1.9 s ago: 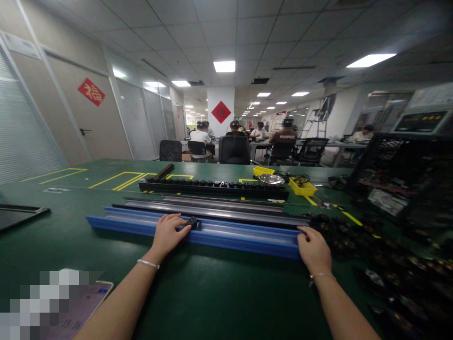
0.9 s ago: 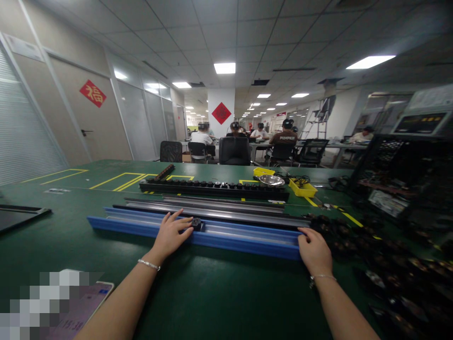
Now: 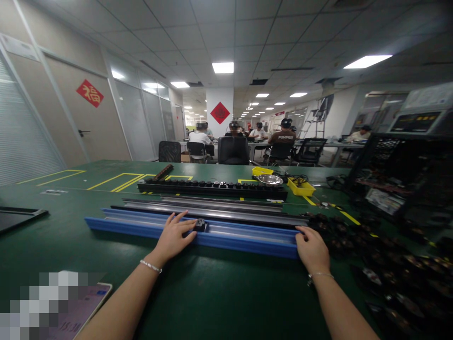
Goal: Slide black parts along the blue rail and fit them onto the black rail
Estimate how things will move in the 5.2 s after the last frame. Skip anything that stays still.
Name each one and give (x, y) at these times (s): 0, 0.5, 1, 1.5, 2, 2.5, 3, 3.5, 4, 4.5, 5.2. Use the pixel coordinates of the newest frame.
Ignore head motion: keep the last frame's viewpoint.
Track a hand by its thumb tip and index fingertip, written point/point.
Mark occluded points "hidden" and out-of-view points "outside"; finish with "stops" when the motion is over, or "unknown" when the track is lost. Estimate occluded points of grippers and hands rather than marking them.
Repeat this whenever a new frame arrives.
small black socket part: (201, 225) (205, 226) (208, 225) (210, 226) (214, 226) (215, 226) (218, 227) (219, 227) (222, 227) (225, 228) (230, 228)
left hand: (196, 233)/(200, 225) (200, 235)/(204, 226) (202, 235)/(206, 226) (205, 238)/(208, 226) (207, 243)/(210, 226) (209, 245)/(212, 227) (210, 247)/(213, 228) (210, 246)/(214, 228) (210, 247)/(216, 228) (212, 250)/(219, 228) (214, 252)/(222, 228)
right hand: (300, 234)/(295, 228) (300, 234)/(295, 228) (300, 234)/(295, 229) (300, 234)/(295, 228) (301, 230)/(295, 229) (301, 229)/(295, 229) (301, 229)/(295, 228) (302, 230)/(295, 228) (301, 230)/(296, 229) (264, 235)/(261, 222) (238, 250)/(231, 234)

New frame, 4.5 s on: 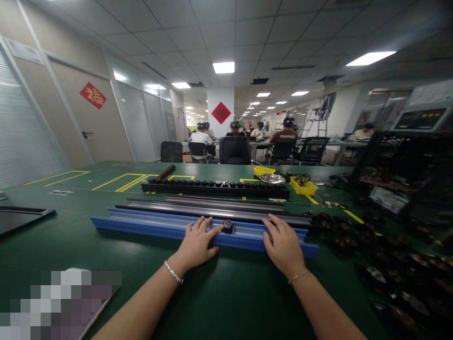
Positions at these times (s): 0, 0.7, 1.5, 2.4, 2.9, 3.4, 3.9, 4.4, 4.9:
small black socket part: (228, 227) (232, 227) (238, 227) (242, 228) (243, 228) (246, 229) (251, 228) (258, 229) (259, 230)
right hand: (267, 234)/(263, 221) (241, 248)/(234, 233) (246, 244)/(240, 234) (249, 242)/(244, 236) (248, 241)/(246, 236) (251, 239)/(250, 239) (255, 236)/(256, 240) (257, 233)/(262, 239) (257, 231)/(257, 223)

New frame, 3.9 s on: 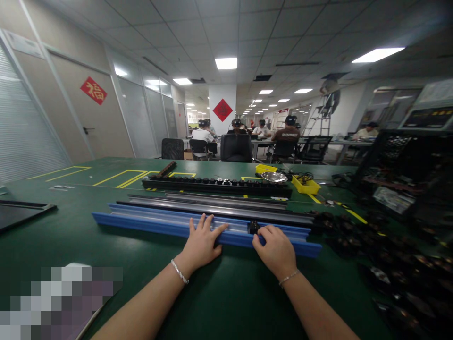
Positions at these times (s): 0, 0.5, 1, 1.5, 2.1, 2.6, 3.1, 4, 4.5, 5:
small black socket part: (253, 227) (260, 228) (262, 228) (262, 228) (267, 229) (268, 228) (271, 228) (273, 228) (276, 227) (278, 228)
right hand: (258, 235)/(258, 238) (260, 231)/(265, 238) (260, 229)/(260, 221) (260, 229)/(260, 221) (264, 229)/(263, 222) (266, 230)/(265, 223) (267, 228)/(267, 223) (270, 228)/(269, 225) (276, 230)/(272, 219) (278, 231)/(274, 218)

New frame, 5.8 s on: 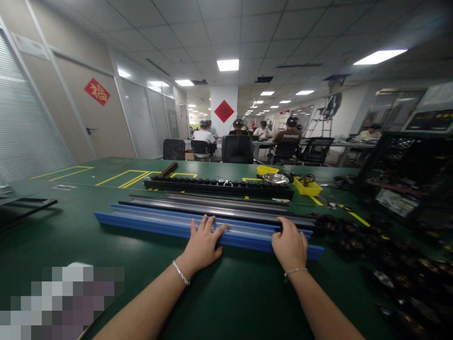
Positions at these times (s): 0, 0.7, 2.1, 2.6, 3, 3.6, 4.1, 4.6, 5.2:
small black socket part: (282, 230) (287, 231) (299, 233) (303, 233) (309, 234) (315, 235) (322, 236) (330, 238) (335, 240)
right hand: (282, 233)/(278, 219) (286, 233)/(285, 219) (294, 234)/(299, 226) (297, 235)/(303, 224) (304, 235)/(308, 224) (310, 236)/(313, 227) (314, 237)/(317, 229) (322, 238)/(326, 232) (332, 241)/(327, 235)

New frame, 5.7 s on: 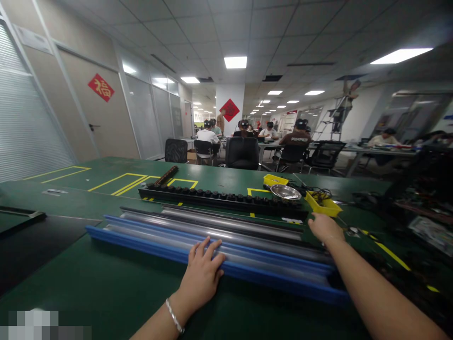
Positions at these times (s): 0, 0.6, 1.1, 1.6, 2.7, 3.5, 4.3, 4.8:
long black rail with sockets: (219, 201) (223, 202) (228, 194) (229, 209) (219, 297) (203, 310) (214, 287) (221, 272)
left hand: (218, 269)/(226, 260) (223, 260)/(228, 251) (230, 235)/(228, 226) (218, 204)/(224, 205) (229, 294)/(235, 298) (206, 311)/(208, 314) (227, 305)/(228, 308) (240, 299)/(236, 300)
right hand: (309, 219)/(309, 215) (302, 214)/(303, 213) (320, 200)/(320, 203) (335, 233)/(335, 234) outside/(423, 335) outside (385, 312)/(363, 290) (405, 305)/(392, 301)

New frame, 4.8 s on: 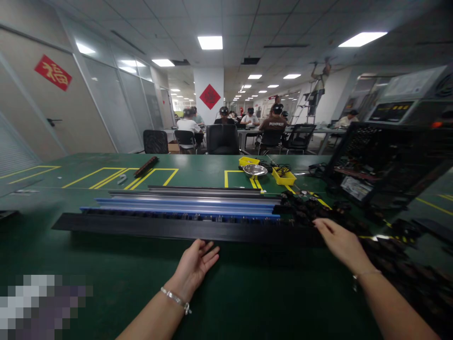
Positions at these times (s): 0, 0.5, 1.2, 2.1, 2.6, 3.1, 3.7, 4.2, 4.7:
long black rail with sockets: (193, 228) (191, 232) (190, 241) (185, 243) (174, 238) (167, 237) stops
small black socket part: hidden hidden hidden hidden (284, 239) (284, 240) (287, 240) (292, 240) (295, 239)
left hand: (208, 243)/(204, 244) (209, 232)/(214, 242) (207, 242)/(217, 250) (206, 246)/(211, 256) (219, 254)/(221, 236) (227, 249)/(226, 229) (224, 248)/(226, 229) stops
right hand: (313, 226)/(310, 228) (304, 230)/(305, 222) (314, 254)/(316, 244) (296, 258)/(308, 252) (295, 254)/(290, 242) (278, 237)/(281, 231) (281, 238)/(285, 232) (285, 238)/(289, 231) (290, 239)/(293, 232)

